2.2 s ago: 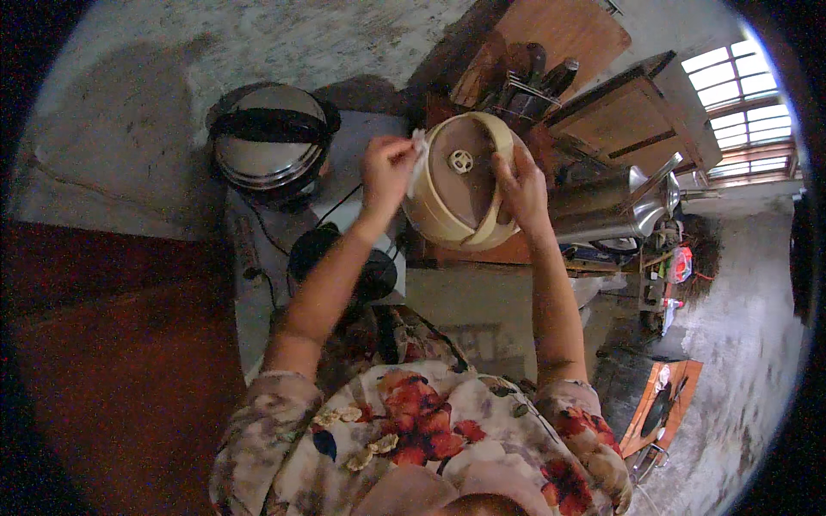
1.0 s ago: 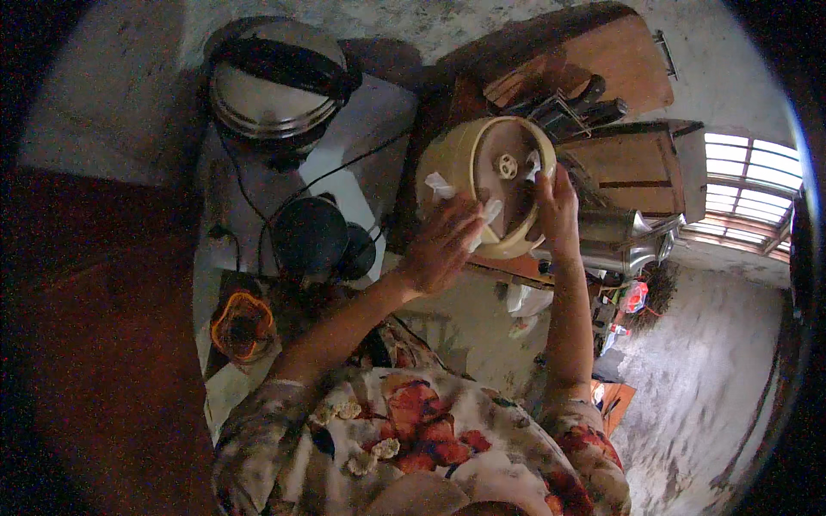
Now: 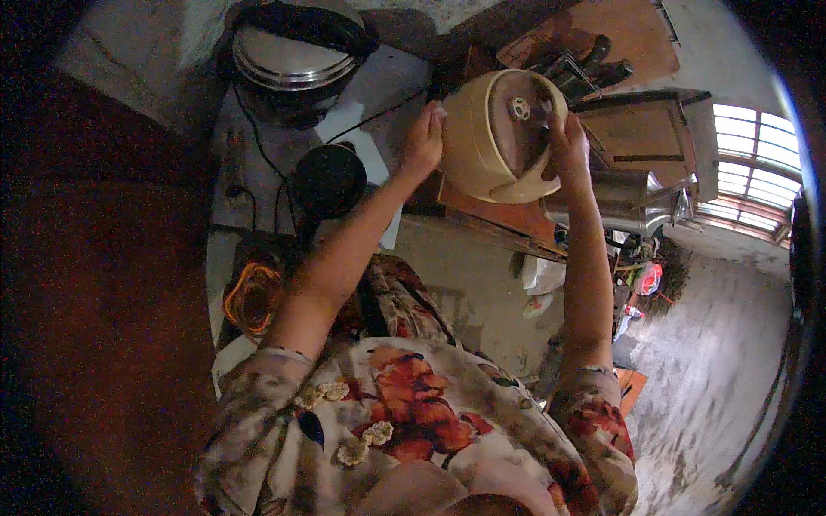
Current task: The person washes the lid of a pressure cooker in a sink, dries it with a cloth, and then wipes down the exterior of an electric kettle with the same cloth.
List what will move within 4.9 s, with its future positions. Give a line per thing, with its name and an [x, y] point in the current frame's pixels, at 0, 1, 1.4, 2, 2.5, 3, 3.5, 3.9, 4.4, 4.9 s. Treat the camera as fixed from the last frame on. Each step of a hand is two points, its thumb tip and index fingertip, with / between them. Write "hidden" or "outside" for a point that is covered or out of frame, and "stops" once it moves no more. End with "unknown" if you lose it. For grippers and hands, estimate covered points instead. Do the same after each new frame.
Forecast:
cream and brown rice cooker: [501, 135] [490, 121] [500, 126] [495, 126] [495, 128] [501, 122] [533, 140] [533, 140] [514, 136] [498, 143]
white wiping cloth: [438, 110] [498, 162] [479, 148] [476, 190] [409, 128] [526, 183] [509, 215] [530, 172] [500, 183] [527, 114]
left hand: [438, 113]/[439, 103] [492, 167]/[491, 162] [473, 155]/[470, 149] [470, 186]/[470, 181] [406, 129]/[406, 129] [524, 184]/[523, 175] [541, 164]/[539, 161] [556, 154]/[551, 144] [562, 102]/[538, 83] [539, 115]/[534, 78]
right hand: [550, 111]/[552, 120] [525, 94]/[521, 69] [523, 100]/[524, 87] [524, 99]/[525, 80] [526, 97]/[527, 72] [520, 90]/[523, 96] [568, 138]/[560, 126] [502, 184]/[536, 179] [500, 195]/[517, 195] [525, 124]/[526, 115]

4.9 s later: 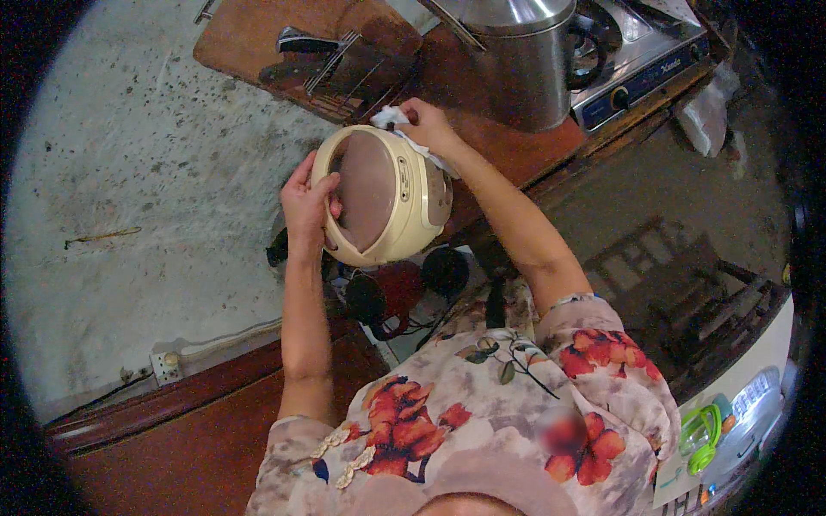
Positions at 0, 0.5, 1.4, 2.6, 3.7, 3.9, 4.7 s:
white wiping cloth: [392, 121] [420, 226] [416, 124] [438, 167] [453, 213] [459, 216] [450, 206]
left hand: [335, 177]/[319, 154] [336, 176]/[331, 157] [338, 172]/[335, 167] [332, 170]/[327, 166] stops
right hand: [401, 127]/[397, 118] [421, 238]/[426, 219] [413, 141]/[407, 129] [444, 186]/[439, 179] [445, 201]/[439, 195] [440, 185]/[438, 180] [438, 189]/[434, 183]

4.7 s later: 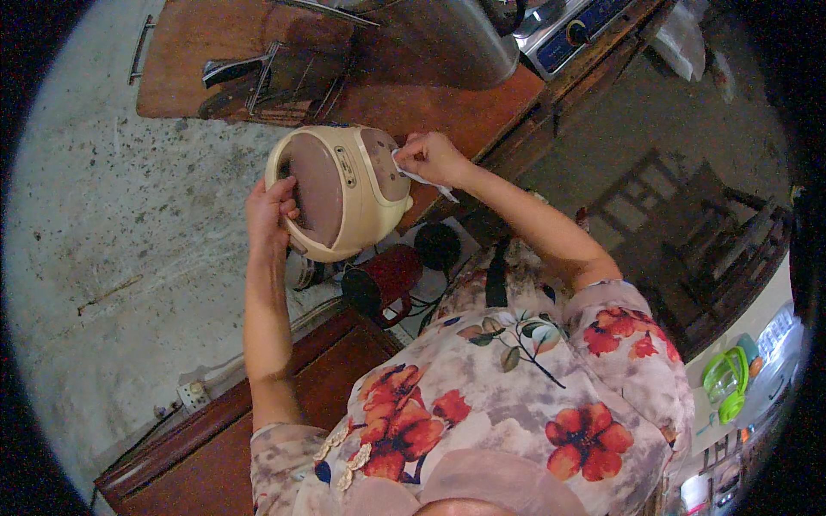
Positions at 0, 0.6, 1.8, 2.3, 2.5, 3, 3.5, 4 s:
cream and brown rice cooker: [339, 191] [339, 191] [340, 191] [338, 189] [338, 189] [339, 187] [336, 219] [355, 226]
white wiping cloth: [419, 177] [413, 177] [425, 183] [424, 180] [408, 194] [396, 199] [395, 192] [350, 142]
left hand: [290, 178]/[284, 175] [290, 178]/[283, 175] [292, 177]/[286, 173] [293, 175]/[286, 171] [292, 174]/[286, 171] [290, 177]/[285, 168] [294, 252]/[283, 229] [313, 249]/[296, 223]
right hand: [402, 163]/[397, 157] [391, 145]/[388, 151] [414, 164]/[398, 158] [414, 185]/[404, 173] [407, 191]/[400, 168] [394, 200]/[404, 186] [390, 189]/[392, 178] [341, 126]/[346, 128]

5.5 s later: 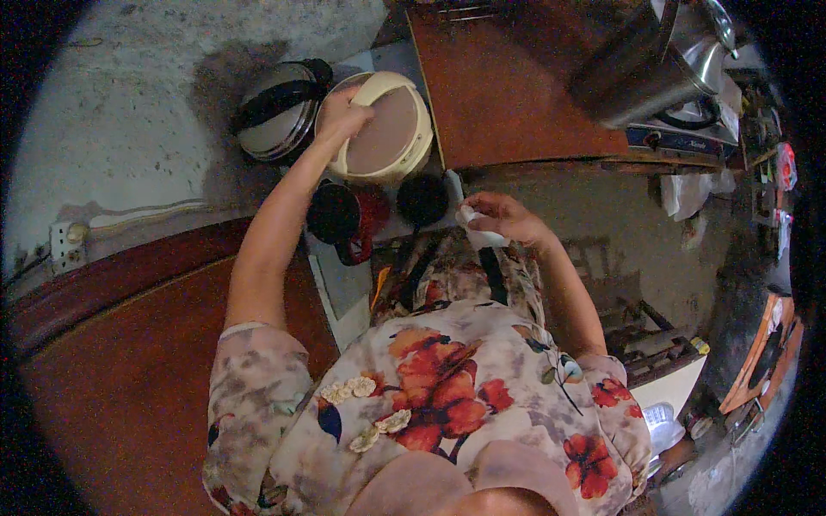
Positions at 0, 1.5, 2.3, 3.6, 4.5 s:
cream and brown rice cooker: [377, 126] [395, 167] stops
white wiping cloth: [476, 228] hidden hidden [425, 97] [377, 77]
red electric kettle with black lid: [346, 215] [360, 207] [431, 182] [308, 221] [308, 221]
round black kettle base: [422, 200] [445, 187] hidden hidden hidden
left hand: [372, 112]/[373, 94] [390, 249]/[383, 240] [463, 230]/[446, 217] [334, 161]/[305, 141] [282, 99]/[259, 98]
right hand: [474, 227]/[464, 210] [461, 237]/[454, 227] [477, 230]/[462, 218] [436, 67]/[419, 71] [371, 57]/[373, 62]

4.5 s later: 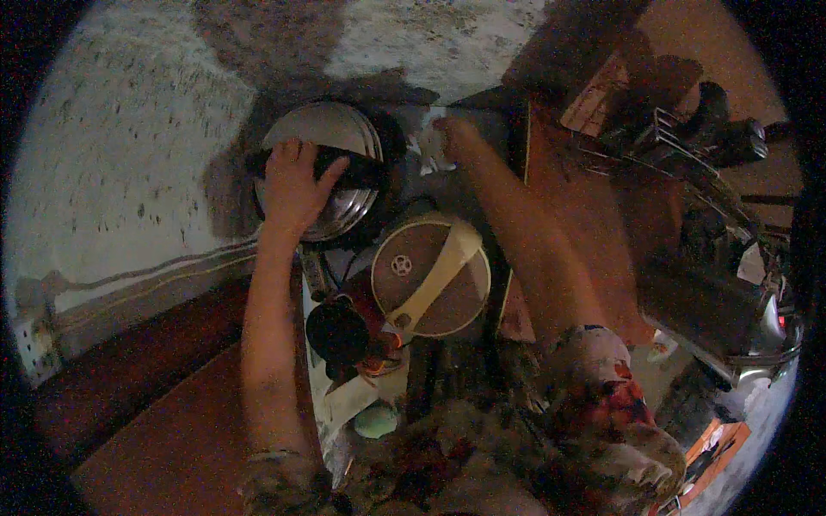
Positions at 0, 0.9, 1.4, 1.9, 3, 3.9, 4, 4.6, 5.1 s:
cream and brown rice cooker: [431, 275] [431, 275] [431, 275] [431, 275] [391, 261] [393, 264] [397, 266] [397, 289] [396, 295]
white wiping cloth: [432, 142] [335, 140] hidden hidden hidden hidden hidden [426, 143] [427, 162]
steel pressure cooker with black handle: [320, 170] [323, 212] [326, 208] [308, 196] [293, 170] stops
left hand: [340, 161]/[313, 142] [339, 232]/[310, 215] [337, 229]/[313, 205] [311, 220]/[294, 187] [375, 311]/[365, 287] [396, 300]/[382, 275] [399, 309]/[387, 282] [400, 327]/[385, 310] [401, 335]/[385, 320]
right hand: [436, 119]/[435, 122] [348, 133]/[340, 127] [395, 147]/[383, 136] [441, 155]/[437, 144] [439, 157]/[436, 147] [455, 125]/[454, 118] [448, 139]/[447, 132] [432, 158]/[431, 152] [447, 140]/[446, 135]

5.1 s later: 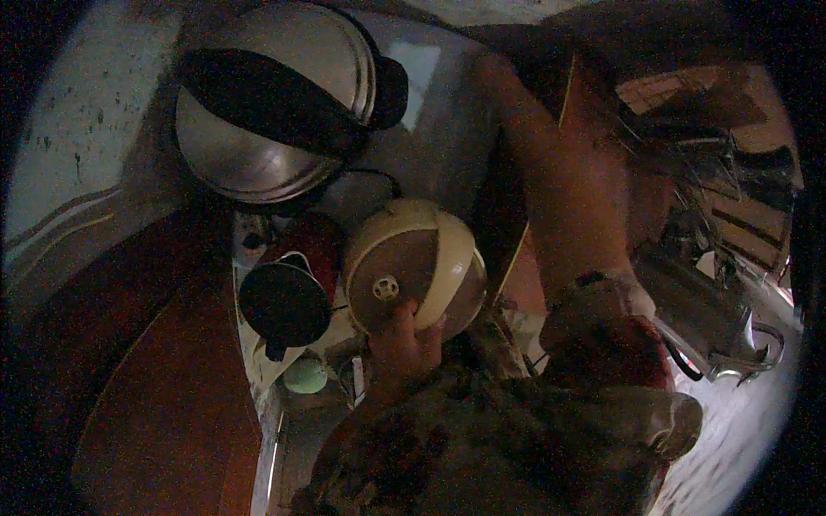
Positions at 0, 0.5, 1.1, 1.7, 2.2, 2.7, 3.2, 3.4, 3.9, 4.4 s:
cream and brown rice cooker: [414, 272] [414, 259] [412, 186] [403, 153] [428, 203] stops
white wiping cloth: [435, 110] [441, 137] [497, 353] [431, 256] [385, 191] [348, 168] [369, 199] [379, 196] [410, 192] hidden
red electric kettle with black lid: [290, 289] [290, 289] [290, 289] [290, 289] [302, 301] [308, 325] [297, 393] [294, 378] [297, 336] [301, 293]
left hand: [440, 324]/[415, 306] [425, 288]/[410, 275] [433, 171]/[413, 159] [414, 117]/[405, 98] [308, 373]/[284, 356] [321, 395]/[313, 380] [319, 454]/[315, 441] [318, 440]/[321, 428] [322, 405]/[312, 393] [331, 378]/[319, 357]
right hand: [456, 88]/[454, 82] [447, 120]/[445, 113] [507, 353]/[504, 340] [426, 245]/[438, 225] [382, 233]/[383, 205] [343, 211]/[346, 179] [381, 232]/[376, 213] [385, 232]/[378, 210] [415, 227]/[410, 205] [424, 229]/[432, 209]

